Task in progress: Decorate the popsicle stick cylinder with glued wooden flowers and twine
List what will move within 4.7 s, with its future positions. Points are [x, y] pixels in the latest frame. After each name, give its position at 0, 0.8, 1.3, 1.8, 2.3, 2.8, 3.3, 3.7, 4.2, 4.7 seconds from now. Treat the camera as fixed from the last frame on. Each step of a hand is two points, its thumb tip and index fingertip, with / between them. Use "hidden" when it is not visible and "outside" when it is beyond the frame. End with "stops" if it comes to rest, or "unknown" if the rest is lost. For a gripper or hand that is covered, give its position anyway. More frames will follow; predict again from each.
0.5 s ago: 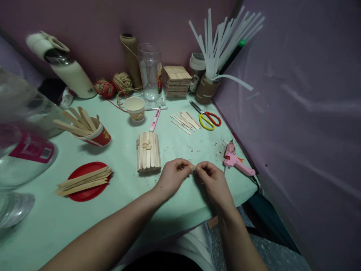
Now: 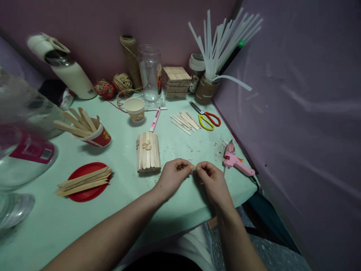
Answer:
small wooden petal: [194, 169] [197, 183] [159, 183] [152, 178] [149, 175] stops
pink hot glue gun: [234, 160] [232, 160] [232, 158] [211, 156] [180, 153] stops
left hand: [194, 167]/[193, 169] [194, 179]/[195, 184] [152, 180]/[159, 181] [148, 177]/[152, 178] [145, 174]/[148, 175] stops
right hand: [195, 166]/[196, 170] [235, 166]/[238, 160] [233, 164]/[235, 161] unknown

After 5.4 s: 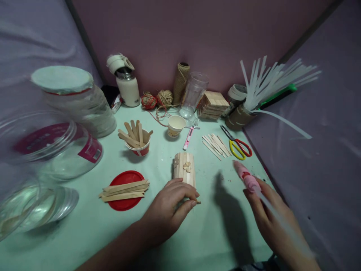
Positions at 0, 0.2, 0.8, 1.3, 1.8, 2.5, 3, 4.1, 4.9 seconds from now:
small wooden petal: [199, 202] [198, 202] [195, 197] [191, 202] [200, 172] [192, 167] stops
pink hot glue gun: [249, 181] [268, 191] [265, 200] stops
left hand: [193, 201]/[197, 204] [193, 200]/[196, 202] [191, 194]/[189, 195] [191, 201]/[189, 202] [186, 191]/[188, 197] [191, 201]/[194, 204] stops
right hand: [247, 188]/[241, 175] [262, 194]/[266, 190] [222, 209]/[216, 199] [195, 203]/[188, 201] [200, 175]/[201, 174] [191, 168]/[193, 167] [193, 167]/[193, 166] [192, 165]/[194, 167] [190, 165]/[195, 167]

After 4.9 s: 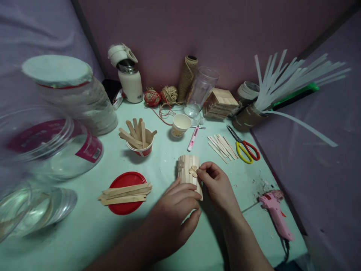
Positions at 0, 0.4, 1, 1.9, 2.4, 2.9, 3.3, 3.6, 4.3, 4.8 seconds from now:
left hand: [197, 209]/[201, 214] [197, 209]/[201, 214] [197, 209]/[201, 214] [196, 208]/[202, 212] [196, 207]/[203, 212] [184, 191]/[186, 179] [188, 182]/[175, 157] [195, 188]/[179, 156] [195, 181]/[183, 155] [198, 186]/[184, 157]
right hand: [196, 168]/[200, 170] [197, 169]/[200, 170] [196, 169]/[200, 170] [197, 169]/[202, 170] [197, 169]/[202, 170] [207, 169]/[208, 168] [203, 174]/[202, 168] [205, 180]/[208, 170] [201, 183]/[209, 172] [203, 183]/[207, 171]

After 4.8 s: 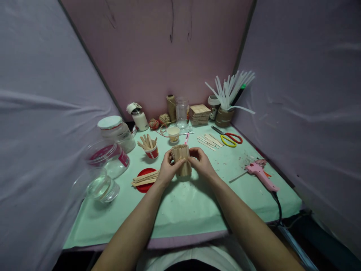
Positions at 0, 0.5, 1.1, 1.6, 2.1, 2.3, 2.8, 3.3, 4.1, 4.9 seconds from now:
left hand: [184, 159]/[176, 148] [183, 160]/[175, 149] [187, 163]/[176, 150] [186, 162]/[175, 149] [181, 158]/[175, 151] [182, 157]/[178, 153] [181, 159]/[177, 153] [178, 160]/[174, 152] [175, 159]/[173, 160] [181, 167]/[183, 174]
right hand: [187, 157]/[190, 151] [188, 157]/[189, 151] [188, 157]/[189, 151] [187, 157]/[189, 152] [189, 157]/[188, 151] [188, 172]/[187, 150] [188, 173]/[187, 155] [191, 174]/[193, 160] [191, 175]/[192, 161] [211, 173]/[212, 180]

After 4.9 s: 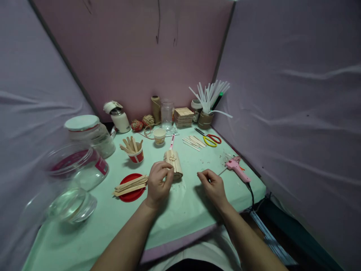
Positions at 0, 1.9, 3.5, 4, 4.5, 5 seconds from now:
red and yellow scissors: [207, 138] [207, 138] [208, 137] [226, 176] [220, 180] [223, 202]
single wooden popsicle stick: hidden [139, 169] [188, 182] [200, 181] [207, 191] [207, 190]
left hand: [172, 169]/[173, 177] [193, 192]/[195, 187] [195, 182]/[190, 183] [207, 179]/[202, 182] [212, 192]/[209, 193] [211, 180]/[208, 178]
right hand: [199, 173]/[200, 179] [148, 167]/[151, 172] [208, 138]/[210, 135] [211, 184]/[217, 183] [209, 187]/[219, 185] [215, 214]/[223, 203]

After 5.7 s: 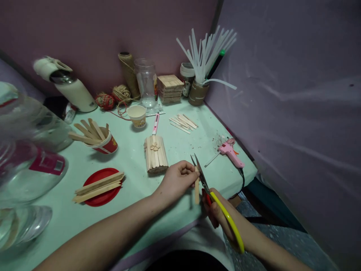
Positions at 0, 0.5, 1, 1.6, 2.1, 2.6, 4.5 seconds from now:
red and yellow scissors: [209, 194] [203, 187] [205, 190] [208, 191] [209, 186] [210, 190] [211, 185]
single wooden popsicle stick: [197, 186] [196, 184] [197, 187] [196, 188] [190, 185] [189, 186] [187, 172]
right hand: [210, 202]/[209, 212] [204, 195]/[208, 209] [202, 198]/[208, 207] [205, 201]/[212, 204] [208, 197]/[212, 206] [208, 199]/[216, 207] [211, 193]/[211, 203]

